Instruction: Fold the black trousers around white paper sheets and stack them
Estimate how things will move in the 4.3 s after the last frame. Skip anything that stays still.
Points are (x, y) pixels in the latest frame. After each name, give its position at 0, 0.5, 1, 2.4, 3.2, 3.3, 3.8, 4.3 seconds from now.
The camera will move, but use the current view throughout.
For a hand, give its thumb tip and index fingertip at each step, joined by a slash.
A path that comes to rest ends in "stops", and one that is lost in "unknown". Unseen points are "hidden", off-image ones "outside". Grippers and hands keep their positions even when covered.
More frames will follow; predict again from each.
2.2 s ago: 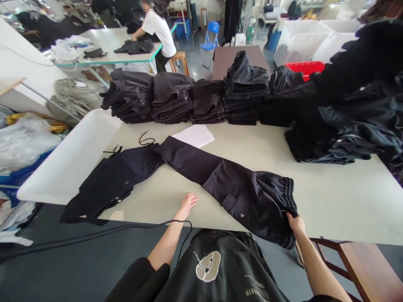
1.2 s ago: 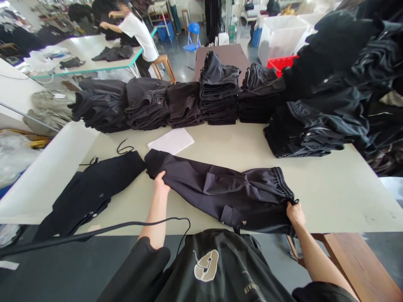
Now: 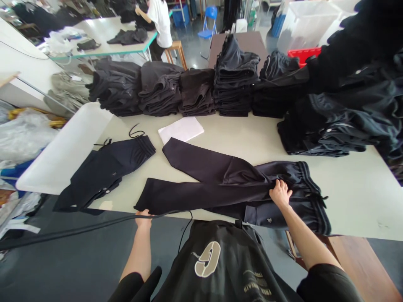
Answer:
black cargo trousers: (234, 190) (232, 186) (229, 184) (227, 187) (223, 186) (222, 187) (225, 188) (228, 191)
right hand: (273, 189)/(276, 180) (257, 183)/(258, 178) (260, 189)/(258, 189) (254, 171)/(258, 164) (317, 201)/(319, 200) (309, 192)/(315, 194) (312, 194)/(311, 194) (330, 209)/(323, 208)

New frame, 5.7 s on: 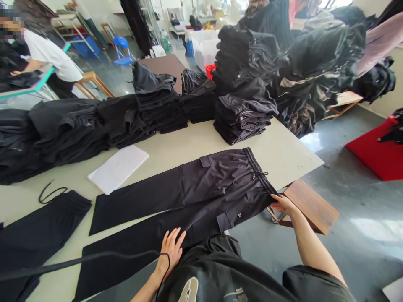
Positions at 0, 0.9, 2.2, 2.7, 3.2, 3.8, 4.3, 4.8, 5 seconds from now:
black cargo trousers: (192, 206) (193, 205) (200, 190) (201, 201) (197, 203) (194, 207) (191, 209) stops
left hand: (177, 247)/(184, 232) (152, 249)/(157, 246) (163, 191)/(162, 192) (156, 217)/(156, 219) unknown
right hand: (269, 194)/(272, 194) (285, 178)/(284, 176) (250, 148)/(249, 150) (205, 197)/(200, 196) (211, 206)/(205, 198) (211, 217)/(207, 207) (216, 199)/(214, 199) (232, 208)/(229, 199) (224, 207)/(223, 202)

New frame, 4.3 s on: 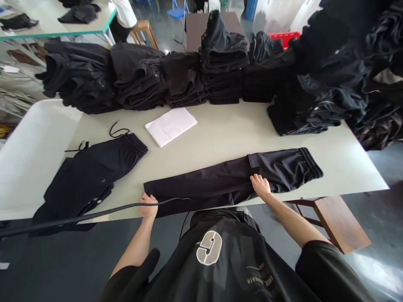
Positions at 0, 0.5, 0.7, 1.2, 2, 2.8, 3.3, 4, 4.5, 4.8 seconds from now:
black cargo trousers: (230, 182) (229, 182) (230, 184) (227, 180) (226, 175) (234, 179) (232, 179) (235, 181) stops
left hand: (152, 196)/(145, 195) (157, 190)/(149, 183) (200, 180)/(202, 173) (237, 180)/(238, 182) (237, 181)/(238, 182) (236, 194)/(243, 191) (240, 194)/(244, 189) (206, 195)/(219, 191) (197, 205)/(204, 199) (173, 201)/(172, 189)
right hand: (255, 182)/(252, 182) (270, 195)/(268, 187) (261, 191)/(260, 187) (274, 184)/(270, 183) (281, 198)/(274, 188) (283, 195)/(280, 185) (281, 196)/(275, 190) (282, 200)/(277, 190) (280, 186)/(273, 181) (268, 177)/(269, 168)

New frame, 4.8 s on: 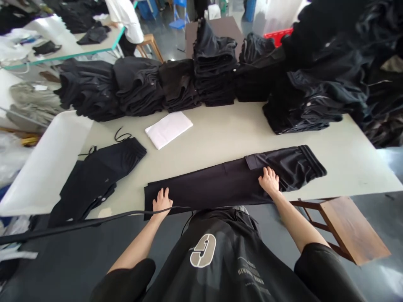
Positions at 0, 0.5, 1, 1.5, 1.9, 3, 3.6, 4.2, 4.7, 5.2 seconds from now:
black cargo trousers: (230, 183) (231, 181) (228, 182) (221, 182) (211, 182) (218, 180) (218, 180) (219, 179) (225, 178) (219, 177)
left hand: (168, 200)/(167, 189) (157, 189)/(159, 182) (150, 184)/(151, 185) (146, 194)/(147, 196) (162, 182)/(165, 180) (176, 185)/(178, 184) (177, 185)/(179, 183) (181, 185)/(181, 183) (186, 184)/(186, 182) (174, 143)/(173, 134)
right hand: (261, 176)/(263, 168) (225, 167)/(224, 164) (220, 165)/(220, 164) (215, 167)/(216, 165) (210, 164)/(210, 161) (289, 158)/(292, 158) (297, 175)/(295, 176) (292, 177)/(303, 171) (275, 152)/(279, 148) (214, 164)/(216, 165)

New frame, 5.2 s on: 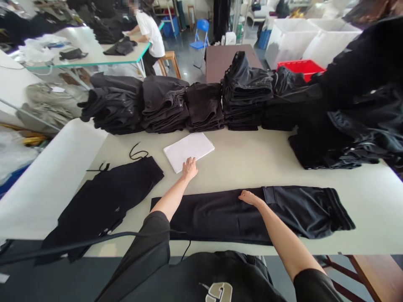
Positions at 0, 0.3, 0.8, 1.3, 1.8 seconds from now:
thick stack of white paper: (189, 151) (188, 152) (187, 161) (186, 159) (184, 159)
left hand: (196, 169)/(195, 158) (198, 164)/(197, 156) (198, 172)/(206, 163) (205, 167)/(206, 159) (195, 164)/(195, 163)
right hand: (240, 198)/(240, 198) (239, 198)/(241, 198) (239, 198)/(241, 199) (232, 186)/(231, 188) (207, 157)/(207, 159)

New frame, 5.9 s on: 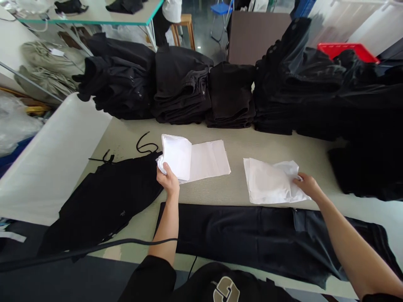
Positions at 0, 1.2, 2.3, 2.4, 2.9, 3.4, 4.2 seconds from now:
thick stack of white paper: (186, 159) (202, 159) (202, 164) (202, 164) (200, 160) (201, 158) (203, 149)
left hand: (164, 163)/(163, 159) (217, 175)/(219, 167) (195, 151)/(194, 152) (192, 151)/(191, 153) (191, 146)/(192, 148) (208, 158)/(207, 150) (252, 167)/(256, 162)

